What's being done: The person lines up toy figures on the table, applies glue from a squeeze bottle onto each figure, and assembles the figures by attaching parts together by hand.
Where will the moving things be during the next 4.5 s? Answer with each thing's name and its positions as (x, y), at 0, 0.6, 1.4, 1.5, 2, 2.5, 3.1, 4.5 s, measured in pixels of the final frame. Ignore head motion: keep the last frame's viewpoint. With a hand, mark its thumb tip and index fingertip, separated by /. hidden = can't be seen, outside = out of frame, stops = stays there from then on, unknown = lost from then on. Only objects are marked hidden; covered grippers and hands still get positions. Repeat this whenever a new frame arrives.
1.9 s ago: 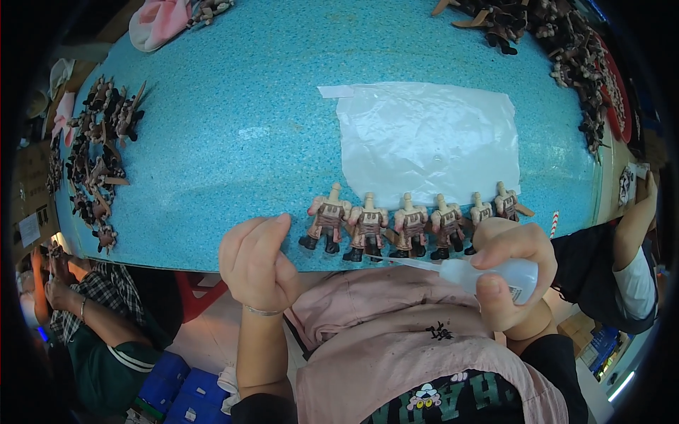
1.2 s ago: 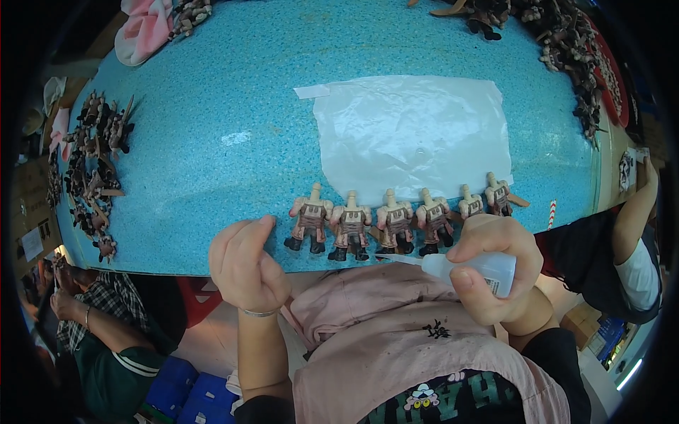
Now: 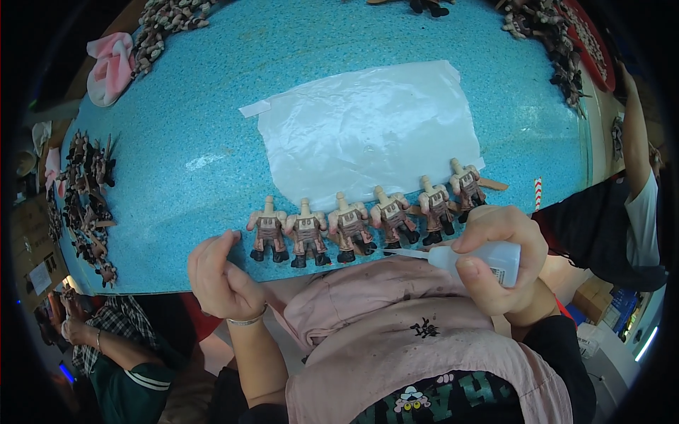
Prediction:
translucent glue squeeze bottle: (475, 262) (506, 257) (512, 254) (513, 253) (551, 252) (541, 248) (568, 233) hidden
left hand: (225, 260)/(224, 232) (222, 260)/(220, 232) (219, 260)/(217, 232) (218, 260)/(215, 231) (213, 260)/(211, 230) (206, 258)/(203, 229) (198, 251)/(199, 226) (233, 244)/(233, 229)
right hand: (448, 264)/(457, 246) (479, 265)/(488, 244) unknown

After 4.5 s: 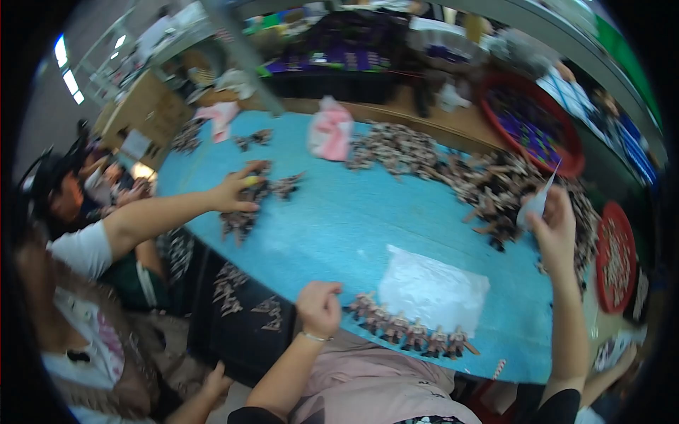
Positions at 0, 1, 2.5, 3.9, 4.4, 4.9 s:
translucent glue squeeze bottle: (534, 207) (470, 106) (470, 106) hidden hidden hidden
small beige and brown figure part: hidden hidden hidden (485, 264) (492, 262) (444, 300)
left hand: (329, 292)/(338, 286) (337, 294)/(347, 285) (352, 296)/(357, 285) (351, 324)/(365, 295) (345, 321)/(364, 294) (337, 318)/(358, 294)
right hand: (527, 214)/(538, 193) (492, 186)/(489, 179) (392, 185)/(396, 176) (490, 266)/(489, 257) (487, 264)/(489, 257) (438, 306)/(441, 296)

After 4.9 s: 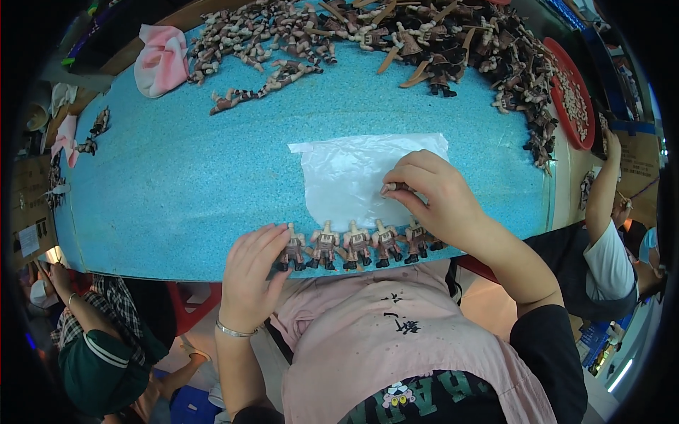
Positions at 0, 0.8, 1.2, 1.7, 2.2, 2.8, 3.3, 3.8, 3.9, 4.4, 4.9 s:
headless brown toy figure with sword: (292, 248) (281, 293) (296, 294) (299, 292) (302, 289) (274, 308) (303, 327) (307, 315) (305, 310) (300, 320) (282, 292)
small beige and brown figure part: (398, 188) (354, 268) (313, 305) (314, 303) (314, 303) (290, 309) (298, 326) (300, 319) (301, 315) (303, 328) (285, 301)
left hand: (283, 273)/(286, 234) (285, 313)/(271, 276) (308, 315)/(297, 279) (315, 316)/(300, 280) (301, 301)/(300, 285) (279, 319)/(261, 303) (297, 327)/(295, 311) (312, 326)/(280, 290) (310, 325)/(279, 285) (321, 345)/(308, 306) (304, 316)/(285, 283)
right hand: (394, 197)/(392, 185) (368, 269)/(345, 259) (322, 315)/(311, 300) (322, 311)/(313, 296) (322, 312)/(317, 299) (323, 313)/(314, 298) (319, 326)/(331, 330) (317, 333)/(329, 317) (316, 332)/(318, 308) (317, 326)/(290, 300) (308, 283)/(277, 255)

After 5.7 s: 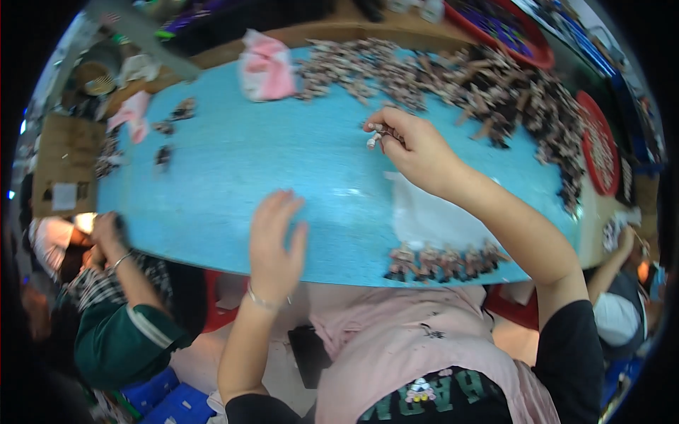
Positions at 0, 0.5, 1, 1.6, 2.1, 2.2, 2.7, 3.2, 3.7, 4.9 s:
headless brown toy figure with sword: (401, 262) (408, 264) (382, 280) (378, 283) (378, 285) (378, 284) (365, 279) (387, 304) (380, 289) (290, 223)
small beige and brown figure part: (384, 134) (461, 220) (442, 243) (383, 296) (383, 298) (384, 297) (370, 286) (377, 303) (382, 299) (288, 230)
left hand: (303, 230)/(297, 201) (389, 289)/(402, 253) (375, 305)/(366, 262) (384, 315)/(370, 267) (365, 301)/(367, 269) (366, 300)/(369, 274) (352, 296)/(345, 280) (370, 303)/(374, 283) (379, 310)/(365, 269) (309, 237)/(295, 218)
right hand: (389, 137)/(377, 129) (461, 223)/(460, 215) (447, 247)/(433, 236) (390, 307)/(380, 289) (389, 306)/(386, 292) (389, 305)/(387, 291) (393, 286)/(392, 276) (397, 303)/(401, 315) (388, 312)/(391, 278) (390, 167)/(379, 149)

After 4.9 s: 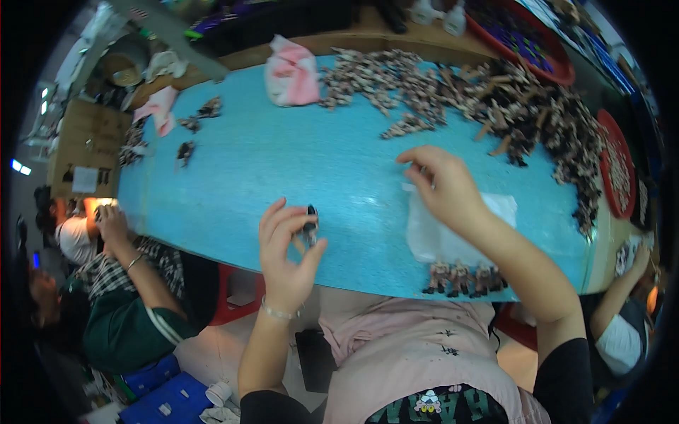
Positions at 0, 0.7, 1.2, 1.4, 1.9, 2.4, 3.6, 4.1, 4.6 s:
headless brown toy figure with sword: (310, 227) (187, 168) stops
headless brown toy figure with sword: (437, 276) (437, 276) (437, 276) (436, 276) (410, 287) (408, 292) (403, 290) (407, 316) (413, 314)
small beige and brown figure part: hidden (451, 145) (492, 221) (485, 229) (481, 238) (412, 303) (407, 297) (399, 315) (405, 320)
left hand: (328, 243)/(315, 223) (418, 287)/(420, 247) (425, 298)/(441, 266) (417, 297)/(432, 263) (396, 308)/(398, 270) (402, 315)/(403, 278) (384, 298)/(387, 279) (395, 307)/(400, 296) (406, 321)/(408, 310)
right hand: (411, 179)/(402, 161) (451, 148)/(439, 146) (490, 224)/(485, 218) (481, 234)/(479, 225) (471, 247)/(468, 237) (419, 312)/(415, 294) (419, 302)/(425, 281) (417, 314)/(417, 326) (416, 312)/(424, 316)

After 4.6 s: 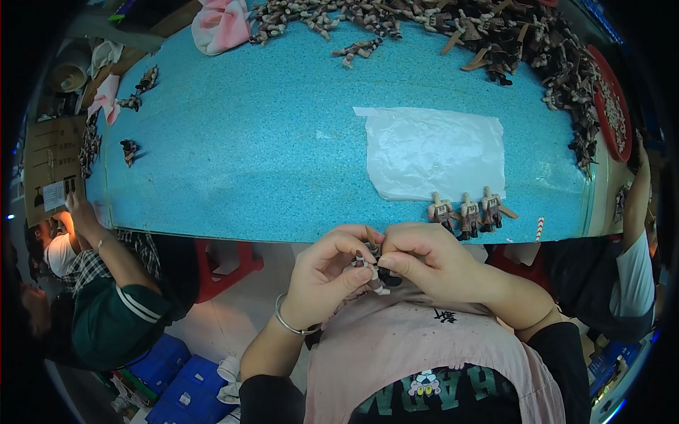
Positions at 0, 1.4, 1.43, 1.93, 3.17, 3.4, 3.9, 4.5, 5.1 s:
headless brown toy figure with sword: (380, 265) (360, 259) (360, 259) (357, 259) (137, 125) stops
headless brown toy figure with sword: (440, 213) (440, 213) (440, 213) (440, 213) (440, 213) (437, 212) (397, 229) (387, 232) (387, 231)
small beige and brown figure part: (370, 273) (353, 279) (353, 279) (356, 272) hidden hidden hidden hidden hidden
small beige and brown figure part: hidden hidden hidden hidden (441, 109) (460, 157) (452, 169) (392, 245) (396, 245)
left hand: (371, 275)/(372, 261) (351, 303)/(358, 246) (350, 306)/(361, 250) (366, 289)/(359, 247) (416, 240)/(429, 201) (415, 242)/(430, 203) (387, 254)/(389, 209) (386, 261)/(378, 221) (379, 263)/(376, 227)
right hand: (382, 262)/(395, 266) (369, 286)/(361, 231) (368, 286)/(358, 229) (371, 273)/(350, 240) (433, 109)/(427, 99) (454, 159)/(450, 150) (443, 180)/(436, 169) (401, 257)/(394, 238) (397, 259)/(397, 231)

